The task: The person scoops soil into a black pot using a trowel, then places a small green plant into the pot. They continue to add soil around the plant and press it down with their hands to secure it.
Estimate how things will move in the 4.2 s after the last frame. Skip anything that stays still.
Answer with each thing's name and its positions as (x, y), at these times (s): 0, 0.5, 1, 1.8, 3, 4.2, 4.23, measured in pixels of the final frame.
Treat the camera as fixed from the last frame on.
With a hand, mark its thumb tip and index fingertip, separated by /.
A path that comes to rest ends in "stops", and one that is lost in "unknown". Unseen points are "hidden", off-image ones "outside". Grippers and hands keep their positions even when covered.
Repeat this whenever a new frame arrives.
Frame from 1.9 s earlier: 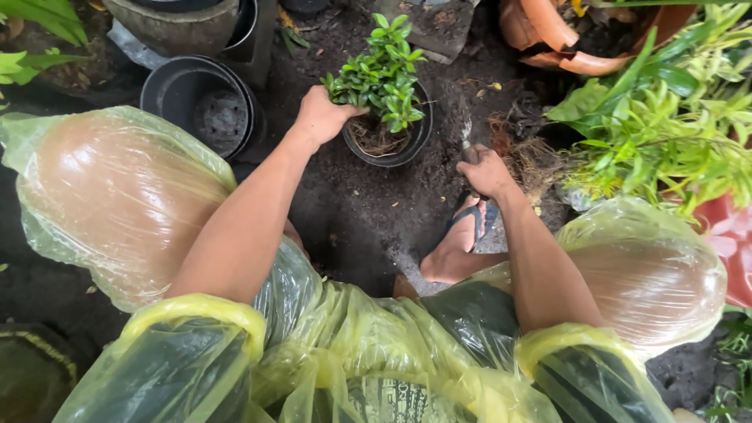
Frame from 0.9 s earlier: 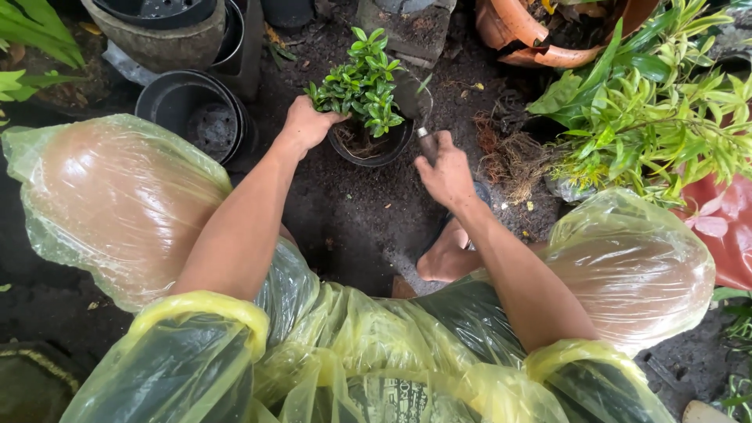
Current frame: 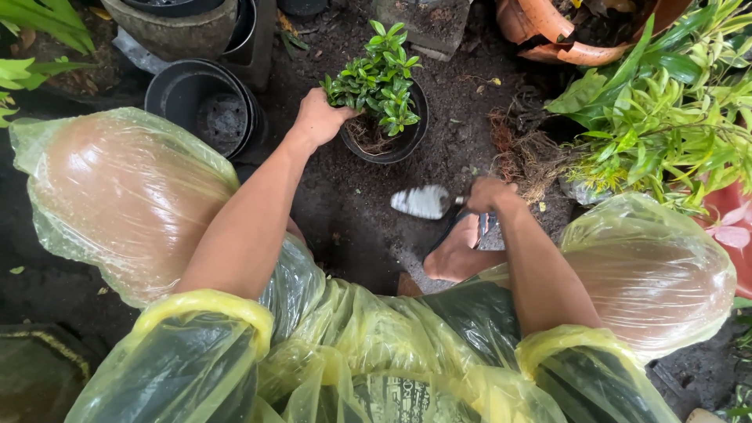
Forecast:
metal hand trowel: (432, 202) (416, 217) (401, 182) (418, 175) (404, 164) hidden hidden
small green leafy plant: (376, 82) (378, 89) (379, 93) (401, 85) (404, 78) (412, 142) (412, 142)
left hand: (361, 110)/(350, 96) (361, 114)/(348, 100) (361, 114)/(350, 102) (371, 111)/(354, 99) (379, 105)/(344, 88) (377, 157)/(377, 108) (381, 161)/(380, 107)
right hand: (476, 209)/(482, 205) (449, 214)/(454, 203) (431, 188)/(446, 180) (436, 179)/(446, 175) (438, 176)/(439, 186) (418, 157)/(424, 150) (416, 156)/(422, 149)

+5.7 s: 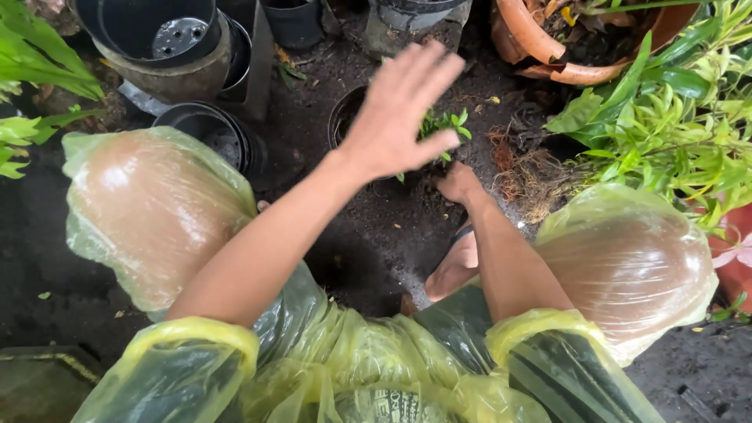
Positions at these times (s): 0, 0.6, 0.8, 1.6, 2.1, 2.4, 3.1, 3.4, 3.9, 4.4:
metal hand trowel: hidden (443, 160) (452, 145) (422, 117) (455, 135) (447, 126) (434, 155) (448, 152) (441, 92) (406, 114)
small green leafy plant: (437, 129) (371, 118) (364, 118) (350, 117) (386, 109) (386, 109) (391, 133) (379, 145) (376, 158) (371, 159)
left hand: (454, 133)/(458, 60) (368, 141)/(387, 104) (348, 148)/(365, 112) (338, 148)/(345, 115) (387, 145)/(360, 61) (402, 161)/(362, 57) (372, 167)/(389, 136) (360, 178)/(371, 145) (357, 191)/(370, 165) (351, 187)/(364, 161)
right hand: (435, 178)/(439, 178) (435, 173)/(442, 166) (448, 163)/(452, 157) (432, 163)/(440, 136) (458, 166)/(465, 157) (453, 160)/(456, 145) (441, 171)/(439, 167) (449, 166)/(452, 161) (448, 131)/(453, 115) (427, 146)/(433, 124)

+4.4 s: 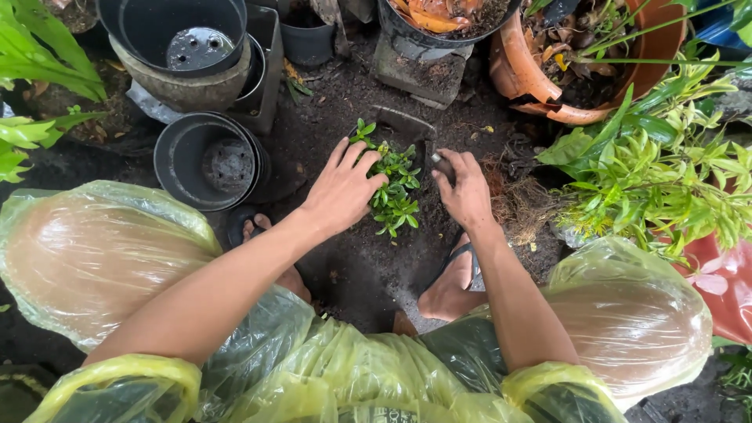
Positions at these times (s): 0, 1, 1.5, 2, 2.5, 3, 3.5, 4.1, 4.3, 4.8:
metal hand trowel: (417, 139) (418, 206) (462, 193) (437, 205) (462, 189) (452, 175) (415, 203) (450, 205) (483, 207) (469, 181)
small green leafy plant: (391, 182) (389, 153) (399, 146) (403, 139) (404, 142) (404, 157) stops
left hand: (364, 207)/(379, 182) (371, 174)/(367, 133) (384, 154)/(374, 116) (394, 142)/(380, 101) (397, 146)/(386, 102) (358, 180)/(351, 168) (376, 205)/(349, 189) (357, 166)/(354, 152) (353, 164)/(361, 141) (356, 173)/(366, 140)
right hand: (436, 171)/(442, 150) (413, 217)/(419, 209) (473, 205)/(470, 207) (465, 204)/(476, 222) (486, 189)/(498, 211) (450, 210)/(466, 196) (415, 232)/(422, 213) (478, 224)/(475, 216) (509, 224)/(508, 214) (507, 187)/(516, 199)

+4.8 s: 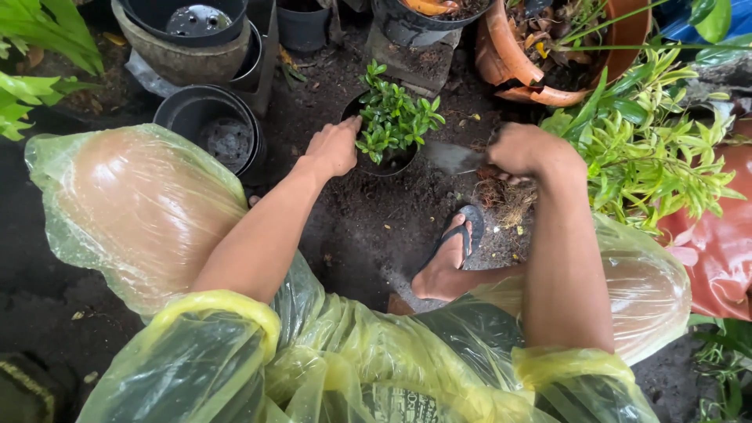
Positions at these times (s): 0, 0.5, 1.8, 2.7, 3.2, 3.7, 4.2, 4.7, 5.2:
metal hand trowel: (458, 157) (428, 159) (432, 136) stops
left hand: (349, 149)/(359, 118) (381, 189)/(370, 160) (359, 173)/(361, 151) (357, 174)/(356, 139) (357, 187)/(363, 128) (371, 178)/(368, 149) (368, 154)/(364, 137) (362, 161)/(359, 139) (349, 185)/(352, 158)
right hand: (495, 158)/(503, 171) (418, 171)/(420, 166) (389, 175)/(393, 175) (393, 180)/(397, 162) (383, 170)/(391, 160) (367, 175)/(379, 175) (366, 168)/(377, 164) (385, 172)/(393, 166) (381, 176)/(390, 174)

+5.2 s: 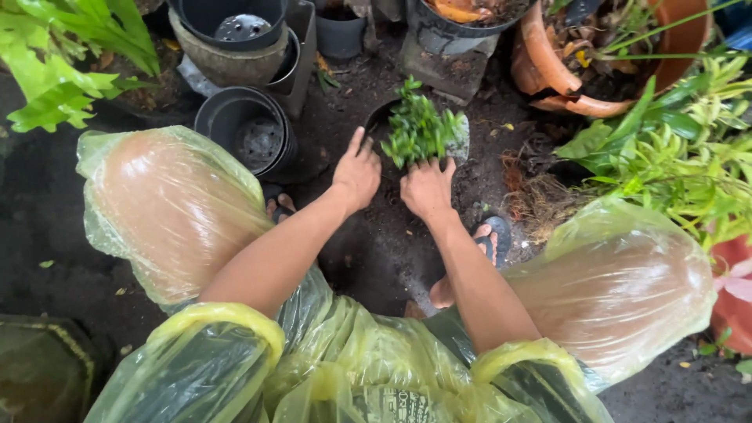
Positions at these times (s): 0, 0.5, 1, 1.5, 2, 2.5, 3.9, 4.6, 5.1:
metal hand trowel: (458, 143) (458, 143) (458, 143) (459, 146) (487, 135) (457, 164) (423, 123) (459, 145) (444, 131)
small green leafy plant: (419, 127) (419, 127) (419, 127) (417, 130) (408, 117) (397, 112) (381, 116) (397, 124) (390, 126)
left hand: (371, 187)/(377, 161) (384, 191)/(386, 158) (374, 152)/(350, 133) (353, 145)/(351, 124) (459, 173)/(470, 150) (370, 136)/(375, 123) (362, 135)/(360, 124) (383, 93)/(365, 78) (370, 118)/(367, 126)
right hand: (405, 179)/(414, 179) (404, 184)/(411, 175) (444, 195)/(463, 190) (437, 193)/(454, 189) (468, 179)/(485, 171) (443, 194)/(454, 185) (426, 167)/(440, 149) (447, 160)/(450, 150) (418, 142)/(418, 116)

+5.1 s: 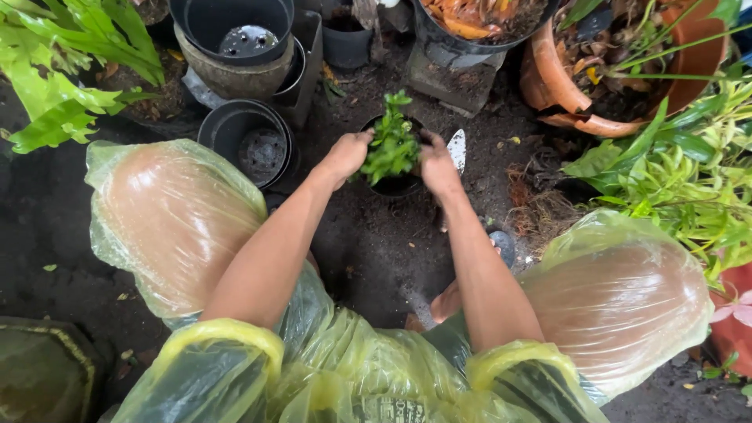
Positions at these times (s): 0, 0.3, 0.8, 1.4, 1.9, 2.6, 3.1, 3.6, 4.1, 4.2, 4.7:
left hand: (371, 134)/(368, 140) (370, 113)/(364, 126) (369, 88)/(386, 88) (352, 161)/(353, 155) (382, 215)/(373, 194) (377, 198)/(376, 185) (374, 211)/(375, 169) (383, 206)/(382, 190) (377, 204)/(371, 197) (375, 205)/(370, 197) (384, 221)/(383, 188)
right hand: (420, 157)/(420, 130) (418, 147)/(411, 122) (441, 115)/(431, 91) (441, 137)/(435, 136) (415, 190)/(417, 182) (404, 188)/(411, 193) (400, 199)/(409, 184) (388, 200)/(394, 184) (391, 201)/(392, 174) (394, 201)/(393, 177) (401, 211)/(398, 191)

